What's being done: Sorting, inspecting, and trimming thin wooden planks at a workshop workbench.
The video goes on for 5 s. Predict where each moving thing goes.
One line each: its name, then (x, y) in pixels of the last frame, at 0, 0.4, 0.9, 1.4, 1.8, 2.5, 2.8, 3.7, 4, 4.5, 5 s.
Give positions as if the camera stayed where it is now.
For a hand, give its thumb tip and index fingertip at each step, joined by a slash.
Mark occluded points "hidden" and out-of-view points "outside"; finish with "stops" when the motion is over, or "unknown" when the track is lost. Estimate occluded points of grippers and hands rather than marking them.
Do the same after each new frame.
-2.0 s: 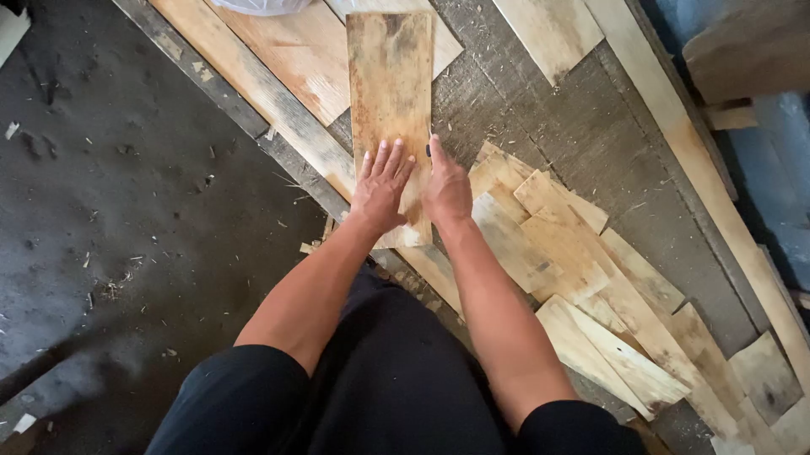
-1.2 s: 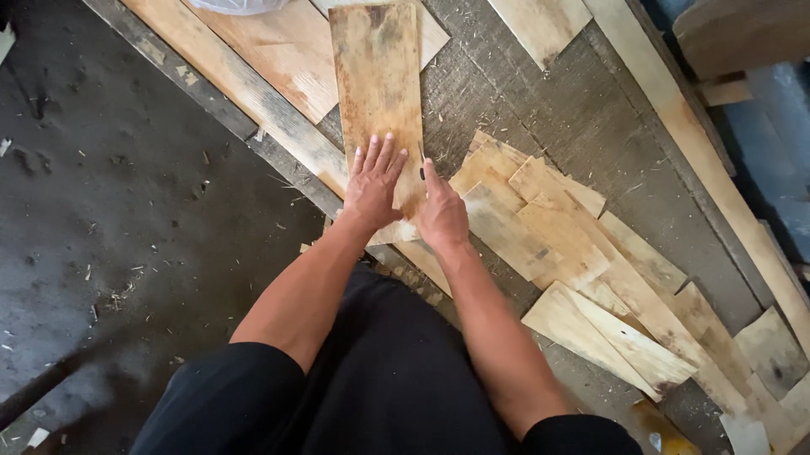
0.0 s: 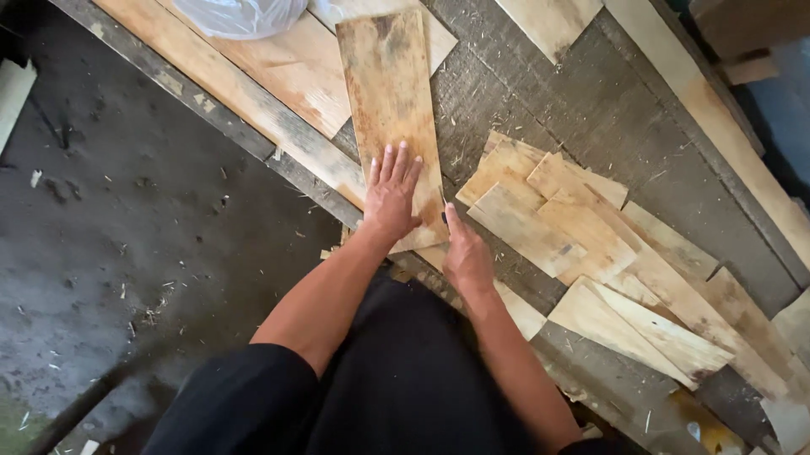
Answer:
thin stained wooden plank: (391, 126) (391, 128) (398, 127) (400, 129) (399, 130) (399, 131) (404, 138) (404, 139) (403, 138) (403, 134) (403, 130)
red utility knife: (445, 217) (447, 229) (450, 253) (451, 261) (453, 267) (472, 267) (458, 153) (432, 58) (431, 54) (432, 75) (437, 114)
right hand: (454, 242)/(451, 204) (455, 251)/(451, 218) (457, 278)/(457, 241) (458, 286)/(457, 252) (459, 291)/(460, 257) (484, 281)/(474, 250) (460, 166)/(459, 135) (433, 77)/(441, 34) (432, 73)/(438, 30) (436, 99)/(439, 53) (441, 130)/(444, 98)

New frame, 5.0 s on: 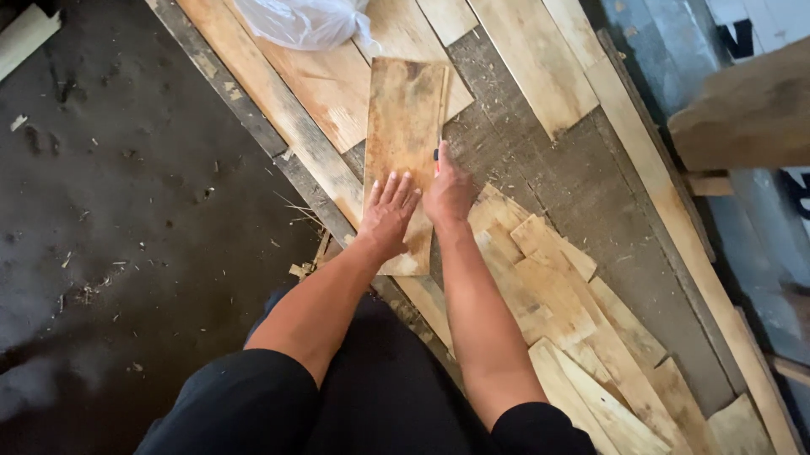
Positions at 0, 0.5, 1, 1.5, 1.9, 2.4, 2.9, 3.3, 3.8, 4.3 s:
red utility knife: (437, 155) (436, 177) (433, 229) (431, 273) (430, 291) (453, 252) (437, 215) (434, 237) (432, 279) (451, 300)
right hand: (438, 171)/(446, 143) (437, 194)/(445, 163) (434, 260)/(446, 222) (438, 303)/(443, 266) (437, 318)/(441, 286) (460, 273)/(463, 236) (441, 236)/(448, 206) (437, 260)/(445, 227) (440, 310)/(444, 272) (455, 324)/(464, 292)

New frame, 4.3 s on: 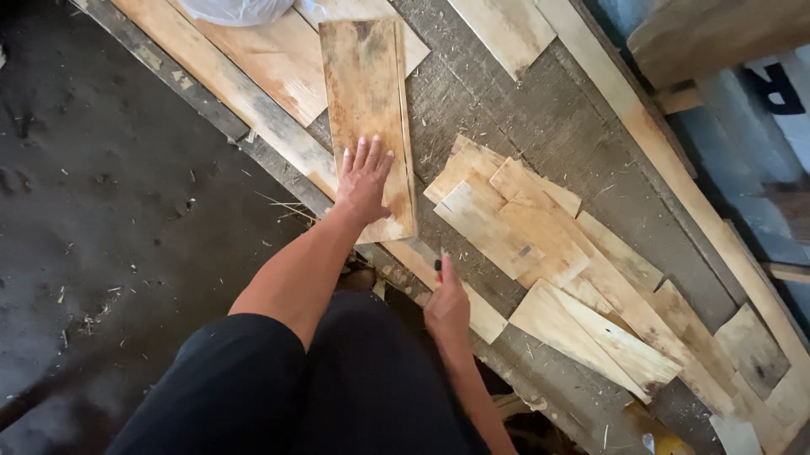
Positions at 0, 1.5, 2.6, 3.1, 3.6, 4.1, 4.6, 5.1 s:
thin stained wooden plank: (368, 128) (367, 135) (406, 134) (404, 140) (378, 148) (388, 147) (461, 176) (538, 196)
red utility knife: (439, 267) (476, 275) stops
narrow wood strip: (406, 133) (422, 167) (429, 410) hidden hidden hidden hidden hidden
left hand: (387, 218)/(390, 151) (387, 223)/(390, 157) (390, 190)/(388, 160) (361, 198)/(357, 192) (343, 181)/(338, 174) (362, 180)/(366, 178) (359, 68)/(407, 86) (460, 89)/(474, 95)
right hand: (441, 286)/(446, 253) (436, 253)/(436, 251) outside (421, 359)/(431, 345) (413, 256)/(429, 237) (419, 248)/(419, 240) (533, 271)/(533, 267) (595, 300)/(614, 297)

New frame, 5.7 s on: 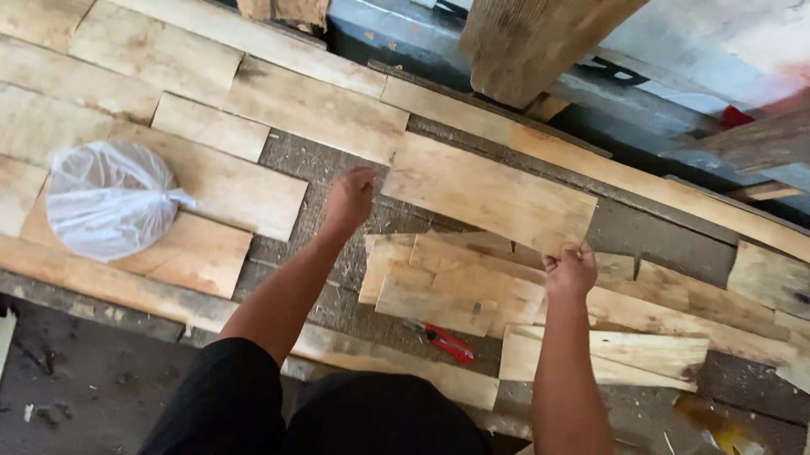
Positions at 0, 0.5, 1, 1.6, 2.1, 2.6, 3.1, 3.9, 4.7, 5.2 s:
thin stained wooden plank: (487, 196) (491, 160) (489, 161) (519, 164) (546, 235) (495, 168) (498, 162) (487, 159) stops
left hand: (367, 183)/(375, 172) (381, 164)/(395, 159) (383, 172)/(400, 162) (404, 134)/(400, 134) (498, 233)/(497, 211) (429, 177)/(433, 181) (413, 178)/(410, 190) (393, 159)/(398, 153) stops
right hand: (567, 242)/(573, 244) (566, 201)/(567, 194) (558, 204)/(561, 204) (621, 185)/(616, 188) (586, 147)/(591, 146) (460, 223)/(457, 230) (503, 190)/(499, 194) (494, 197)/(489, 196) (541, 190)/(552, 185) (556, 197)/(570, 185)

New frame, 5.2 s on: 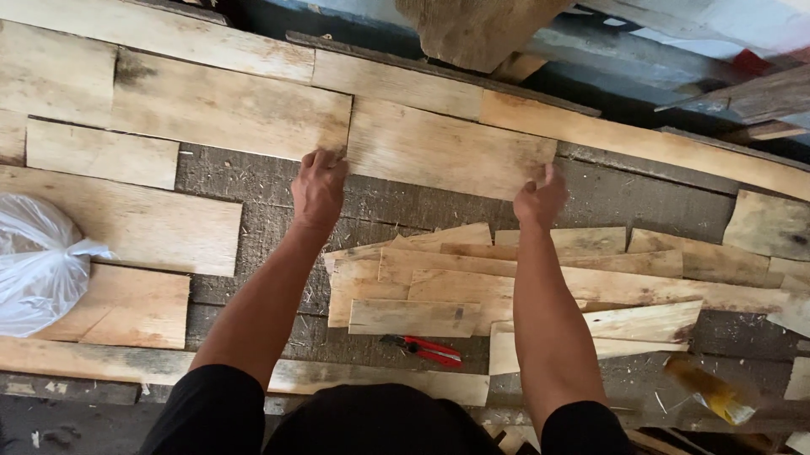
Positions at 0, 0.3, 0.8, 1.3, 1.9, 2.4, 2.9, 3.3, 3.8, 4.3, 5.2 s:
thin stained wooden plank: (451, 149) (451, 148) (450, 149) (449, 149) (451, 149) (451, 147) (450, 149) (465, 161) (390, 219) (252, 296) (242, 325)
red utility knife: (425, 349) (425, 349) (425, 349) (425, 349) (425, 349) (425, 349) (425, 349) (425, 349) (425, 349) (397, 339) (314, 307)
left hand: (339, 174)/(346, 165) (333, 178)/(345, 166) (337, 175)/(349, 163) (330, 172)/(345, 159) (352, 166)/(352, 155) (343, 168)/(352, 153) (351, 177)/(351, 145) (356, 188)/(349, 161) (373, 249)/(363, 247) (232, 312)/(219, 297) (285, 340)/(247, 307)
right hand: (533, 183)/(549, 166) (534, 180)/(552, 163) (534, 180)/(551, 160) (529, 178)/(546, 161) (522, 183)/(538, 166) (523, 180)/(541, 158) (530, 184)/(548, 156) (568, 183)/(573, 175) (486, 292)/(494, 289) (402, 357)/(405, 341) (316, 330)/(316, 308)

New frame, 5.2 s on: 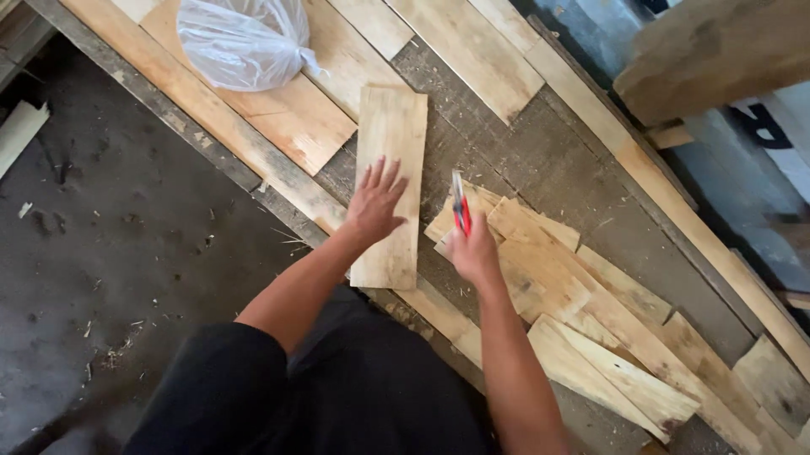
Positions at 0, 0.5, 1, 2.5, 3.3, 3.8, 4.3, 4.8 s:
red utility knife: (461, 211) (427, 125) (424, 123) (424, 123) (422, 137) (420, 148) (420, 158) (420, 166)
right hand: (458, 226)/(465, 212) (425, 142)/(438, 108) (426, 142)/(434, 106) (421, 136)/(429, 107) (417, 159)/(429, 122) (424, 168)/(428, 135) (423, 175)/(429, 144) (423, 187)/(426, 153)

